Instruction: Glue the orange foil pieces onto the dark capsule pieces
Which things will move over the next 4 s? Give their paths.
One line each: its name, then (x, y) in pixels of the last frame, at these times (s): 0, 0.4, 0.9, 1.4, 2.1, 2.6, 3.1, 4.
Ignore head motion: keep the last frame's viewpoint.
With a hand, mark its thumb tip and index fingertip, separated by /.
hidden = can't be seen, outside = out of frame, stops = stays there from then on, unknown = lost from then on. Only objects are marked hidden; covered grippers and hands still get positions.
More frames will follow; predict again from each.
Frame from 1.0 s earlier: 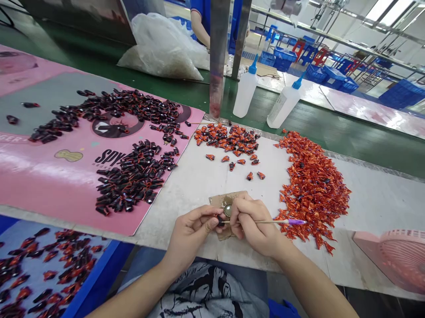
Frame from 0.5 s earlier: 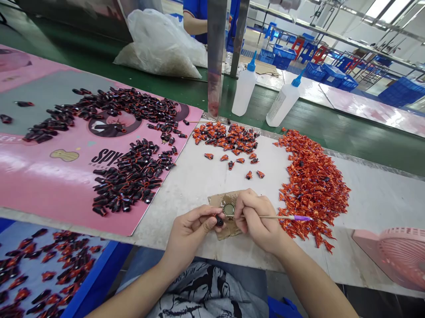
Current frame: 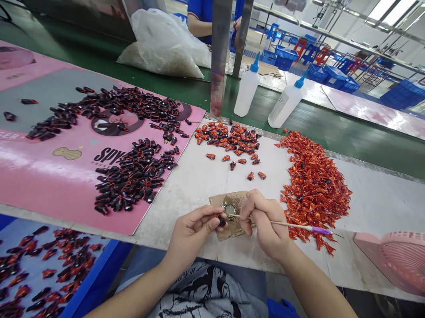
wooden glue stick with purple grip: (286, 224) (273, 228) (361, 206) (301, 185) (304, 207) (259, 232) (279, 241) (249, 247)
orange foil piece: hidden hidden hidden hidden (278, 190) (227, 210) (242, 213) (223, 218)
left hand: (223, 219)/(224, 211) (225, 221)/(225, 213) (227, 222)/(226, 214) (224, 227)/(222, 218) (217, 220)/(220, 213) (217, 210)/(225, 204) (221, 223)/(224, 212) (221, 211)/(225, 202)
right hand: (250, 207)/(247, 225) (242, 212)/(239, 231) (361, 174)/(327, 163) (290, 180)/(287, 179) (274, 191)/(274, 190) (232, 214)/(222, 208) (245, 219)/(241, 210) (229, 221)/(215, 213)

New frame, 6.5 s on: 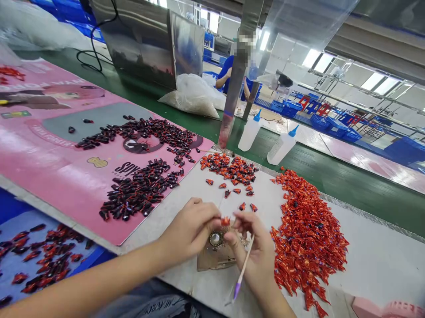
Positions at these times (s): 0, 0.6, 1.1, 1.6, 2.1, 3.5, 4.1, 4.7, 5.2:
wooden glue stick with purple grip: (244, 267) (272, 244) (260, 244) (237, 251) (258, 244) (237, 249) (248, 261) (246, 254) (248, 261)
dark capsule piece: hidden hidden hidden hidden (203, 236) (206, 238) (207, 239) (204, 237) (209, 243)
left hand: (218, 217)/(219, 227) (189, 173)/(187, 171) (184, 176)/(186, 180) (190, 176)/(192, 180) (206, 234)/(208, 232) (208, 238)/(207, 232) (209, 239)/(208, 235) (205, 236)/(205, 233) (211, 243)/(210, 238)
right hand: (227, 230)/(230, 218) (258, 212)/(251, 208) (241, 232)/(236, 243) (225, 240)/(224, 252) (240, 237)/(236, 246) (228, 235)/(226, 249) (230, 239)/(222, 258) (227, 236)/(222, 252) (230, 237)/(222, 258)

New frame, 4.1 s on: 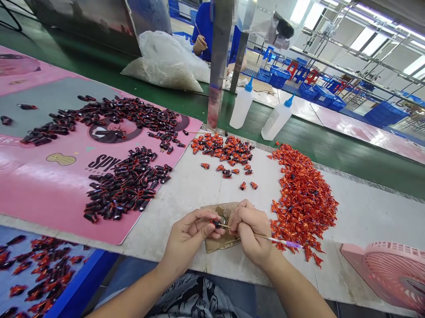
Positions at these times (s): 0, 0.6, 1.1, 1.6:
wooden glue stick with purple grip: (261, 237) (257, 231) (261, 237) (341, 224)
right hand: (240, 220)/(235, 239) (235, 217)/(233, 232) (239, 218)/(235, 238) (341, 192)/(305, 180)

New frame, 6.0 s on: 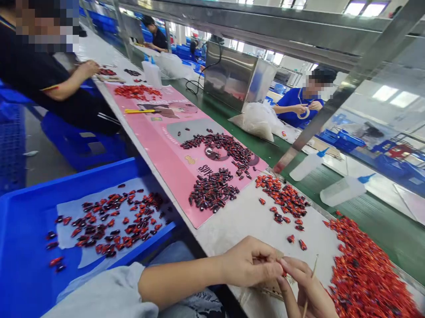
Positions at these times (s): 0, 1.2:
wooden glue stick with purple grip: (309, 292) outside
left hand: (287, 269)/(265, 275) (290, 298)/(275, 310)
right hand: (278, 275)/(278, 265) (312, 303)/(287, 301)

